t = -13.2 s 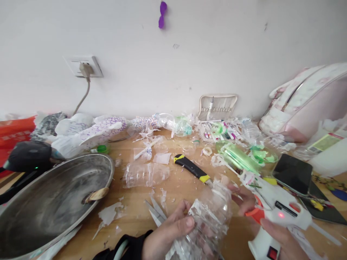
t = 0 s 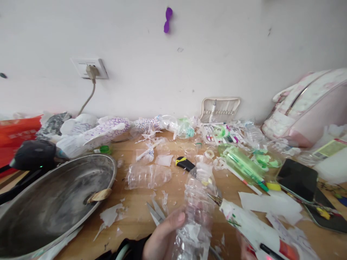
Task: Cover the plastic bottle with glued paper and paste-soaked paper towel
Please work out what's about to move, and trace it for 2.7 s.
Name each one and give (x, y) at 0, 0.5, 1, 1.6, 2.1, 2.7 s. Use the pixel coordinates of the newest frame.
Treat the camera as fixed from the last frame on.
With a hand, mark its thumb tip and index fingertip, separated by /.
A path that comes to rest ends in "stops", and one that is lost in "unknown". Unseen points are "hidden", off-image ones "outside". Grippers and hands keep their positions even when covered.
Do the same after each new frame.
clear plastic bottle with paper scraps: (197, 215) (195, 214) (203, 218) (213, 234) (208, 235) (206, 234)
white hot glue gun: hidden hidden (289, 223) (281, 199) (284, 204) (285, 205)
left hand: (183, 214)/(197, 211) (180, 212)/(193, 211) (182, 216)/(202, 223) (198, 229)/(213, 242) (195, 222)/(211, 239) (194, 221)/(212, 241)

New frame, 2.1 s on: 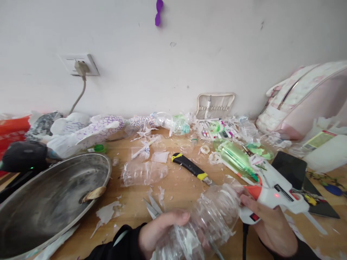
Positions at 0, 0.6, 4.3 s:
clear plastic bottle with paper scraps: (202, 225) (201, 225) (180, 214)
white hot glue gun: (273, 192) (274, 194) (235, 196)
left hand: (189, 214)/(205, 229) (189, 213)/(206, 231) (168, 200)/(192, 208)
right hand: (241, 195)/(240, 188) (239, 198)/(237, 192) (250, 259)/outside

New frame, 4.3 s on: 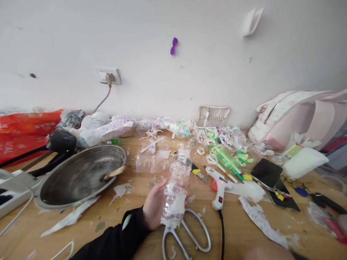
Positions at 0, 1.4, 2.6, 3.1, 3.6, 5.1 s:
clear plastic bottle with paper scraps: (177, 188) (181, 194) stops
white hot glue gun: (219, 185) (232, 198) (227, 198) stops
left hand: (169, 179)/(186, 185) (173, 186)/(189, 190) (176, 188)/(189, 192) (177, 190)/(190, 192) (177, 190)/(190, 193) (175, 187)/(190, 192)
right hand: (223, 226)/(226, 232) (226, 201)/(218, 205) (219, 209)/(213, 208) (219, 208)/(215, 215) stops

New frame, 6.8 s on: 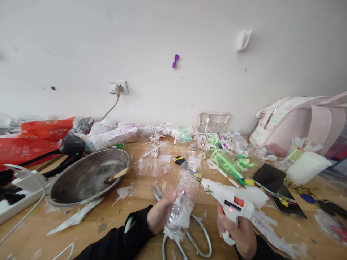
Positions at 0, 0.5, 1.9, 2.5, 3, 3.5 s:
left hand: (178, 193)/(189, 194) (176, 191)/(188, 191) (178, 193)/(185, 193) (177, 192)/(186, 194) (175, 187)/(185, 190) (172, 184)/(185, 189)

